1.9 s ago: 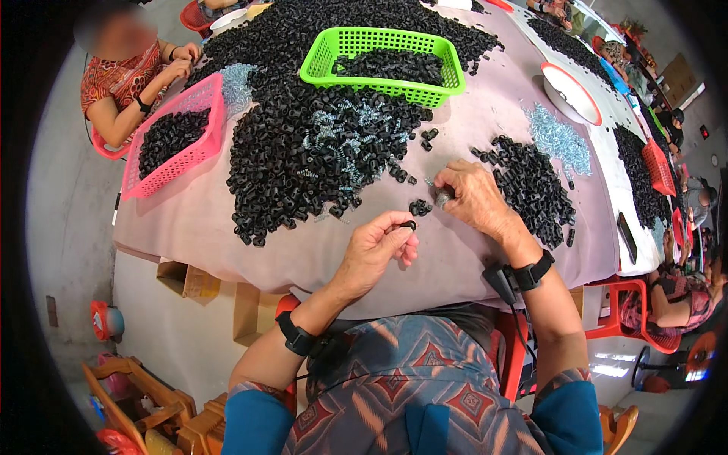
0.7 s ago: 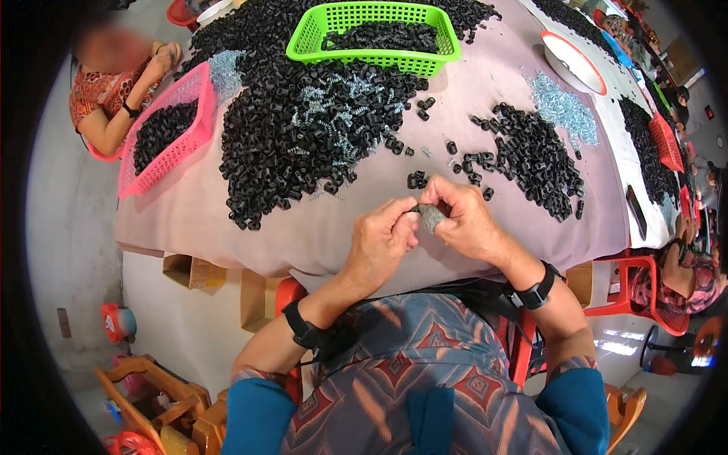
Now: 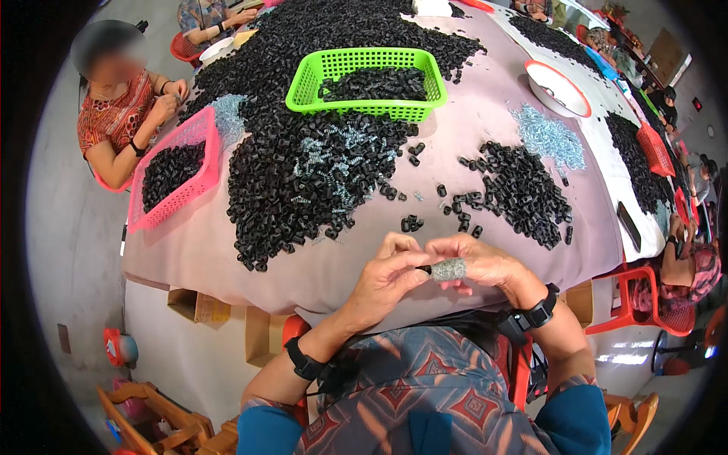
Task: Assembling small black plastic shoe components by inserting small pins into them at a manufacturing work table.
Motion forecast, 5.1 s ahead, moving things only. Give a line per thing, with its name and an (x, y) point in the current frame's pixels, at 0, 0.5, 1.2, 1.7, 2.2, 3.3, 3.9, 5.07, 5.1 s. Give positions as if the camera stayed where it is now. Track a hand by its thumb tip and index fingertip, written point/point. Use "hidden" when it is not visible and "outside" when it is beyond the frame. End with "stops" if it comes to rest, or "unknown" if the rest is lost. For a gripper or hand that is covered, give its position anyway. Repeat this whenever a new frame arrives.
small black plastic piece: hidden hidden (440, 190) (444, 189) (409, 248) (402, 239) (396, 235) (408, 251) (408, 251)
left hand: (423, 275)/(432, 262) (420, 276)/(428, 249) (400, 253)/(403, 238) (401, 247)/(405, 237) (405, 253)/(412, 246) (400, 248)/(406, 237) (395, 243)/(398, 230) (408, 258)/(414, 245) (408, 259)/(415, 246)
right hand: (431, 270)/(430, 273) (428, 257)/(434, 286) (447, 155)/(441, 150) (454, 194)/(447, 184) (430, 263)/(420, 246) (427, 226)/(428, 221) (448, 236)/(442, 231) (418, 247)/(417, 242) (418, 249)/(417, 244)

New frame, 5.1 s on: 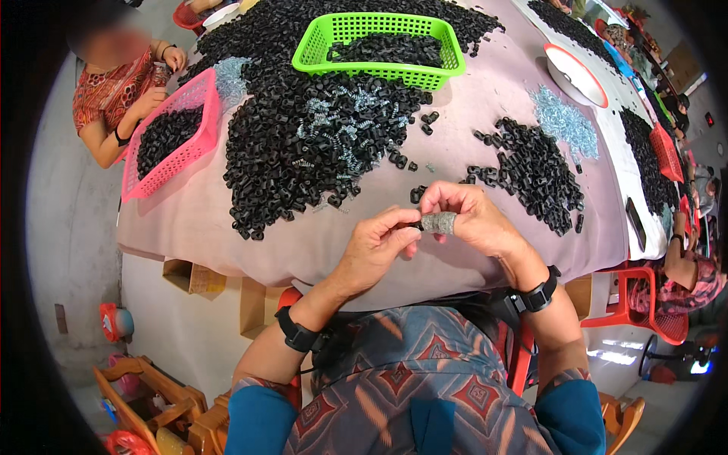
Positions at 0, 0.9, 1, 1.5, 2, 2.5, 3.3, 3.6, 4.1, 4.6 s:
small black plastic piece: (416, 225) (394, 200) (395, 201) (396, 203) (408, 212) (414, 217) (421, 229) (424, 234) (432, 232) (434, 248)
left hand: (416, 234)/(424, 220) (389, 207)/(393, 193) (391, 209)/(395, 195) (394, 211)/(397, 196) (404, 216)/(411, 206) (409, 223)/(417, 212) (414, 233)/(423, 222) (419, 241)/(428, 231) (426, 238)/(434, 223) (433, 254)/(444, 240)
right hand: (427, 223)/(426, 217) (450, 205)/(438, 190) (450, 208)/(441, 193) (458, 208)/(447, 191) (450, 211)/(440, 201) (430, 218)/(430, 210) (437, 232)/(439, 223) (437, 242)/(439, 230) (442, 238)/(445, 234) (431, 253)/(408, 237)

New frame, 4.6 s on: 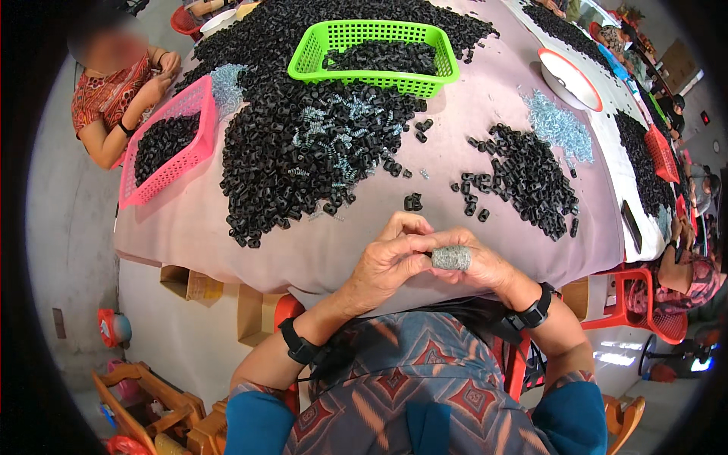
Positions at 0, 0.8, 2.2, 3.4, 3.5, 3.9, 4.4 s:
small black plastic piece: hidden hidden (424, 215) (401, 214) stops
left hand: (427, 260)/(438, 247) (405, 237)/(412, 220) (413, 231)/(415, 212) (400, 222)/(403, 213) stops
right hand: (426, 260)/(403, 244) (456, 102)/(465, 119) (431, 221)/(425, 209) (439, 169)/(434, 161) (446, 165)/(438, 162) (460, 181)/(449, 170) (451, 188)/(439, 176)

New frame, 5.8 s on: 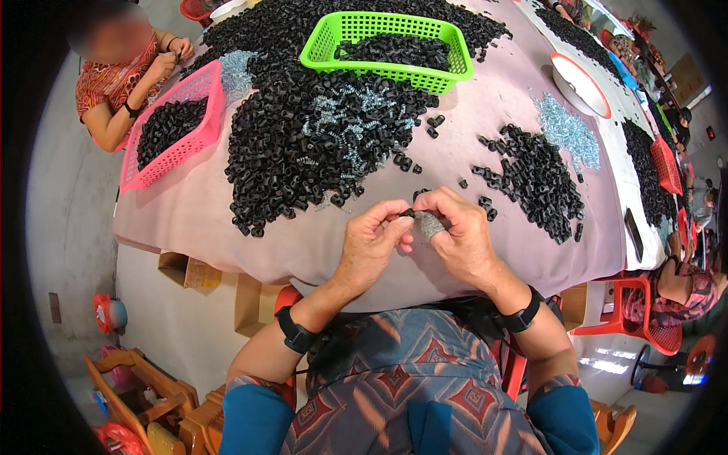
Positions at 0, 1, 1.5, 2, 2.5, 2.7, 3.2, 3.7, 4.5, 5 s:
small black plastic piece: (408, 214) (416, 218) (413, 214) (415, 216) (420, 221) (420, 223) (423, 230) (425, 231) (429, 253) (433, 233)
left hand: (407, 220)/(412, 208) (410, 225)/(418, 218) (410, 221)/(416, 211) (413, 223)/(419, 215) (417, 227)/(424, 216) (419, 231)/(424, 218) (420, 237)/(428, 228) (416, 234)/(421, 221) (428, 260)/(437, 247) (425, 246)/(426, 204)
right hand: (440, 224)/(424, 206) (480, 187)/(469, 178) (432, 204)/(426, 199) (441, 222)/(428, 206) (448, 227)/(434, 210) (449, 227)/(432, 211) (453, 235)/(441, 221) (445, 238)/(437, 229) (431, 254)/(405, 249) (443, 225)/(453, 251)

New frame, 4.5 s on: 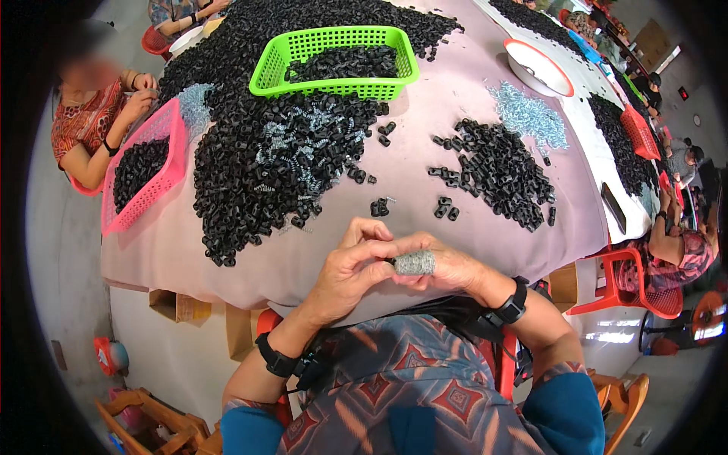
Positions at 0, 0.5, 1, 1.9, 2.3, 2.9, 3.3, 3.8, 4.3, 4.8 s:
small black plastic piece: (391, 262) (390, 242) hidden hidden hidden hidden hidden hidden hidden hidden
small black plastic piece: hidden hidden hidden (398, 231) (379, 227) (357, 218) (362, 220) (368, 224) (367, 225) (360, 222)
left hand: (391, 269)/(398, 255) (386, 256)/(382, 214) (383, 252)/(386, 233) (385, 248)/(387, 226) (382, 244)/(380, 221) (355, 226)/(359, 213) (361, 227)/(364, 215) (369, 232)/(372, 220) (368, 231)/(371, 220) (361, 229)/(362, 216)
right hand: (392, 262)/(369, 260) (399, 234)/(413, 257) (428, 114)/(436, 122) (400, 237)/(398, 225) (391, 236)/(385, 221) (423, 195)/(418, 183) (409, 204)/(393, 193) (383, 218)/(373, 211) (397, 231)/(376, 213) (390, 239)/(369, 216)

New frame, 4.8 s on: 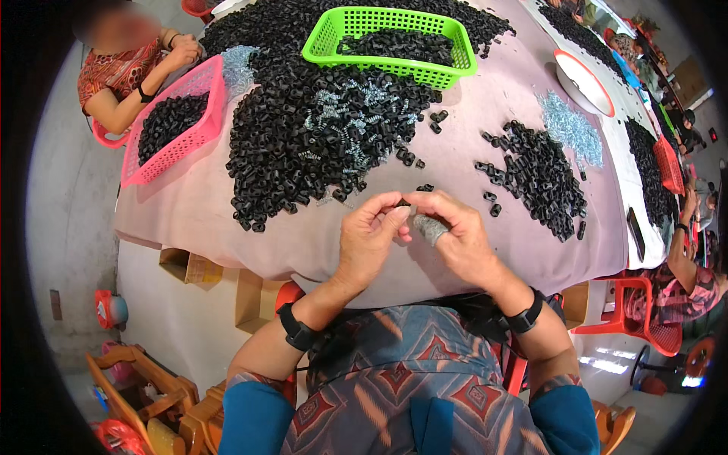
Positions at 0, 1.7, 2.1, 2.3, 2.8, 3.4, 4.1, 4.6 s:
small black plastic piece: (404, 205) (418, 214) (415, 214) (415, 215) (420, 215) (423, 226) (427, 230) (442, 248)
left hand: (404, 212)/(405, 200) (416, 222)/(422, 212) (415, 222)/(421, 214) (416, 223)/(421, 214) (417, 223)/(422, 212) (424, 233)/(428, 223) (426, 238)/(434, 226) (440, 257)/(449, 236)
right hand: (432, 227)/(416, 200) (436, 214)/(432, 209) (434, 214)/(430, 204) (435, 215)/(429, 205) (442, 218)/(434, 210) (450, 231)/(437, 216) (440, 227)/(443, 230) (439, 241)/(420, 249)

